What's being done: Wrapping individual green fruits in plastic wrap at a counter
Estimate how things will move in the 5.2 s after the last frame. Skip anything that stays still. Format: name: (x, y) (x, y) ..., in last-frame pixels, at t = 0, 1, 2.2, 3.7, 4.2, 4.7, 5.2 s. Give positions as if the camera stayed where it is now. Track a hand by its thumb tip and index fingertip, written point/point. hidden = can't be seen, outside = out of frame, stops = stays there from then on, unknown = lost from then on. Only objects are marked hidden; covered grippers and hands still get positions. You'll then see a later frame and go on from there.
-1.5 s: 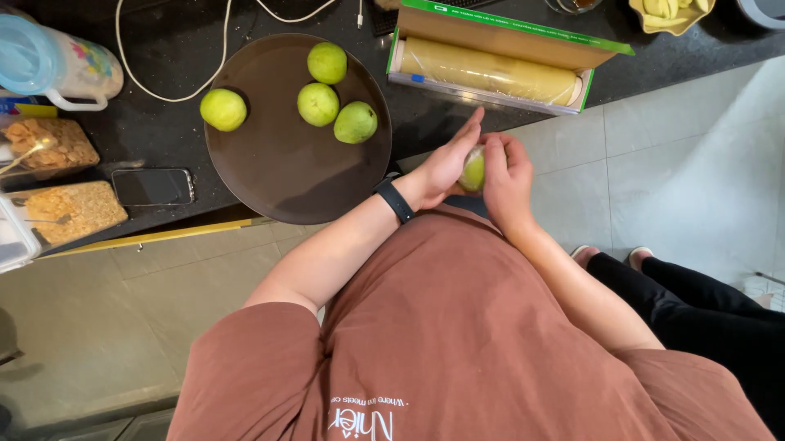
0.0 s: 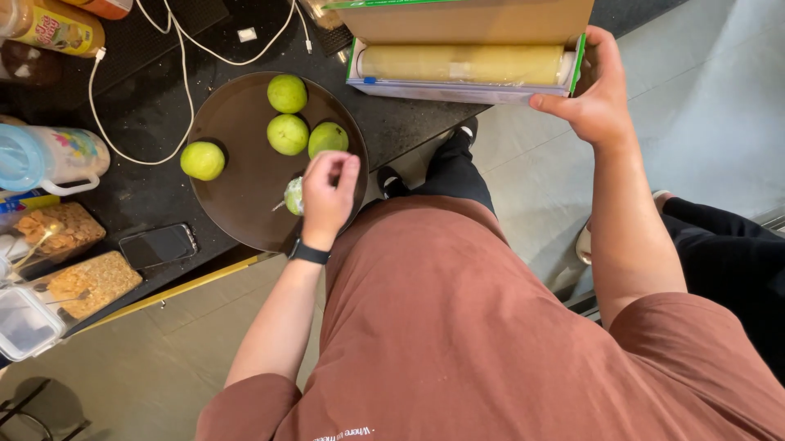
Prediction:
green plastic wrap box: (466, 55) (526, 61) (507, 37) outside outside outside outside
left hand: (356, 159)/(354, 157) (461, 9)/(503, 16) outside outside outside outside outside
right hand: (532, 100)/(571, 35) (531, 143)/(643, 85) (546, 181)/(665, 130) outside outside outside outside

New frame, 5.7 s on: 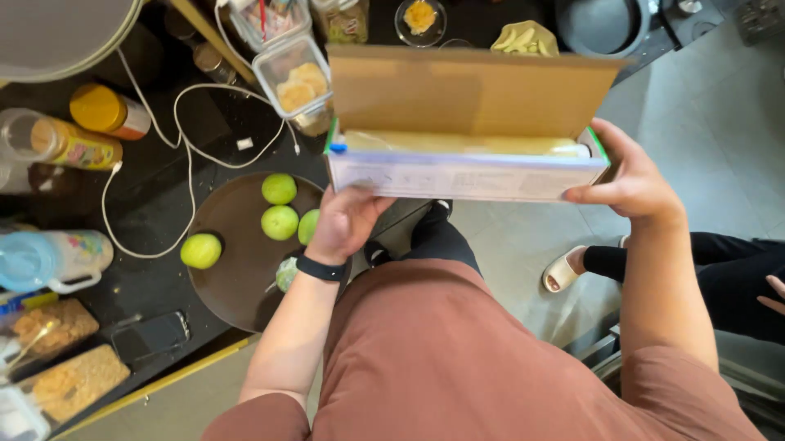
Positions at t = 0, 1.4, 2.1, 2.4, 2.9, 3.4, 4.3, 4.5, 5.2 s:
green plastic wrap box: (469, 141) (414, 150) stops
oval green fruit: (310, 227) (310, 227) (310, 227) (310, 227) (310, 227) (310, 227) hidden hidden (404, 205)
left hand: (372, 197)/(373, 158) (364, 178)/(355, 182) (372, 170)/(378, 174) (371, 176)/(380, 175) (365, 169)/(373, 177) (366, 168)/(369, 170) (356, 166)/(355, 165) (324, 183)/(318, 186) (397, 193)/(399, 188)
right hand: (568, 199)/(573, 123) (491, 143)/(497, 152) (462, 147)/(454, 146) (465, 153)/(458, 147) (459, 150)/(460, 152) (461, 137)/(455, 138) (429, 162)/(423, 133) (420, 156)/(426, 161) (413, 205)/(416, 197)

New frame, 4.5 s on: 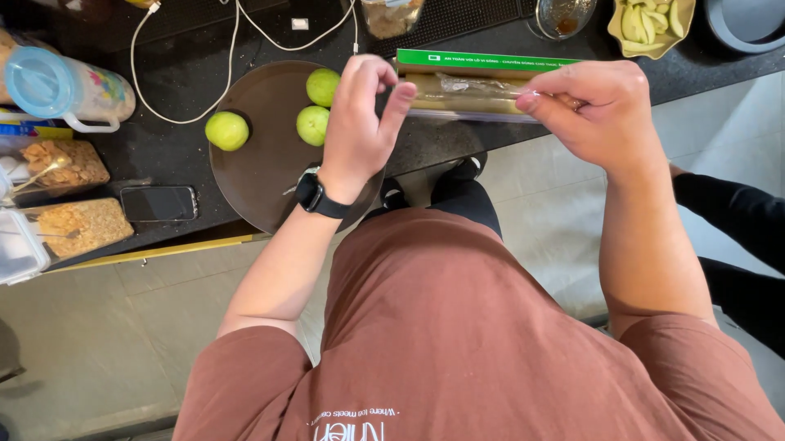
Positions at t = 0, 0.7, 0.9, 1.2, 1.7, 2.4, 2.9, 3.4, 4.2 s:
oval green fruit: hidden (465, 144) (500, 124) (502, 131) (489, 137) (496, 119) (490, 129) (530, 90) (548, 89)
left hand: (408, 87)/(394, 91) (464, 129)/(465, 124) (484, 95)/(511, 121) (488, 111)/(513, 122) (489, 125)/(498, 101) (466, 152)/(465, 153) (457, 126)/(466, 126) (518, 111)/(501, 90) (531, 94)/(526, 86)
right hand: (521, 90)/(527, 99) (503, 144)/(510, 136) (483, 222)/(486, 199) (539, 169)/(500, 176) (512, 132)/(477, 137) (515, 99)/(489, 110) (490, 142)/(489, 111) (525, 122)/(505, 116) (569, 71)/(578, 71)

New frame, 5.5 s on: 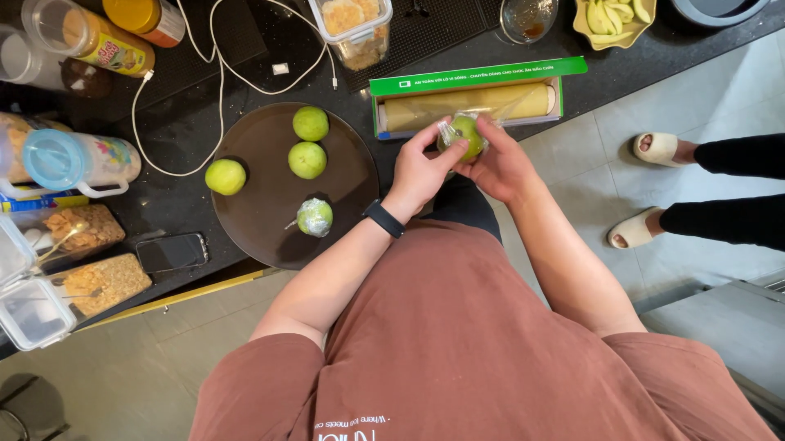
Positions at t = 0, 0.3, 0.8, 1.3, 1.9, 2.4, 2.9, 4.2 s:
oval green fruit: (462, 137) (459, 137) (465, 142) (469, 158) (466, 175) (447, 180) (461, 176) (344, 184)
left hand: (464, 138)/(446, 115) (441, 123)/(438, 125) (443, 133)/(443, 145) (485, 151)/(473, 132) (463, 154)/(458, 151) (450, 148)/(449, 150) (455, 149)/(467, 147) (334, 156)/(295, 131)
right hand: (481, 119)/(465, 119) (471, 121)/(466, 117) (483, 135)/(469, 121) (495, 130)/(496, 130) (376, 142)/(379, 137) (498, 121)/(502, 119) (476, 160)/(485, 138) (349, 208)/(331, 165)

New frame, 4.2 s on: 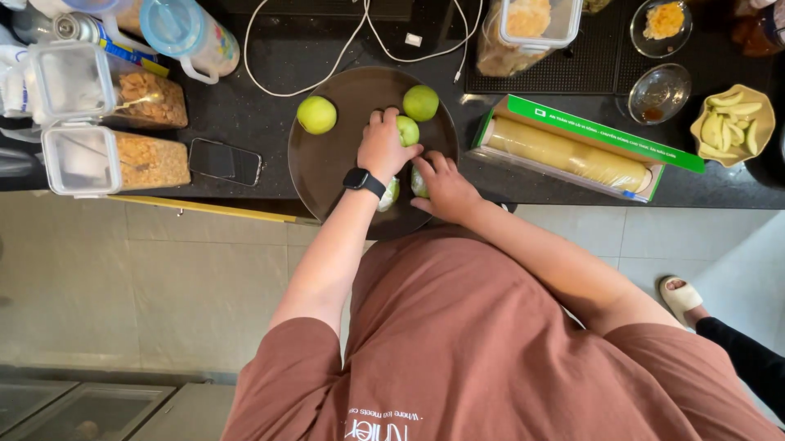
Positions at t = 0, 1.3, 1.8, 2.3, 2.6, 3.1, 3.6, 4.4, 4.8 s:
round green fruit: (404, 131) (654, 204) (651, 200) (660, 192) (722, 208) (679, 321) (530, 204) (554, 205) (576, 191)
left hand: (419, 150)/(394, 111) (518, 145)/(513, 153) (522, 146)/(518, 151) (527, 138)/(528, 139) (544, 131)/(547, 127) (598, 209)/(599, 199) (597, 271)/(597, 259) (561, 183)/(555, 192) (575, 164)/(585, 180)
right hand: (413, 203)/(415, 157) (635, 179)/(633, 188) (636, 173)/(627, 179) (663, 163)/(635, 166) (748, 185)/(695, 170) (721, 324)/(678, 277) (559, 199)/(533, 187) (615, 236)/(579, 219) (576, 256)/(572, 251)

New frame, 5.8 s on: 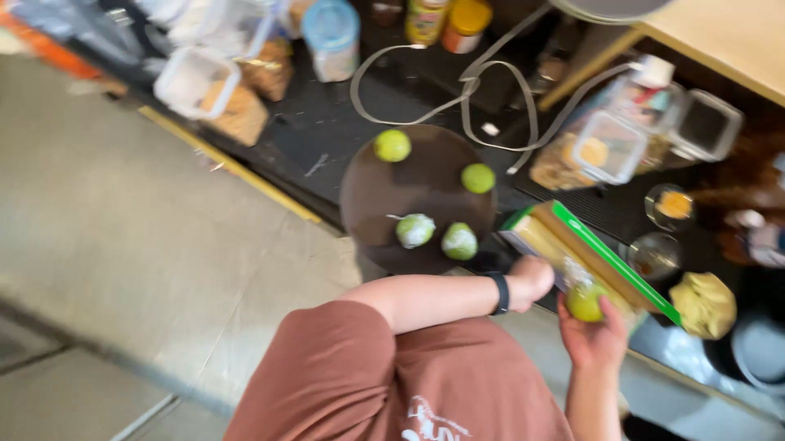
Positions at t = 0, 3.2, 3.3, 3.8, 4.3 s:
round green fruit: (586, 301) (541, 307) (539, 310) (535, 314) (544, 318)
left hand: (544, 269)/(552, 277) (567, 298)/(554, 303) (562, 304)/(557, 307) (554, 309)/(544, 302) (568, 310)/(557, 305)
right hand: (598, 299)/(595, 284) (620, 323)/(631, 315) (619, 331)/(621, 328) (608, 333)/(613, 329) (541, 264)/(545, 262)

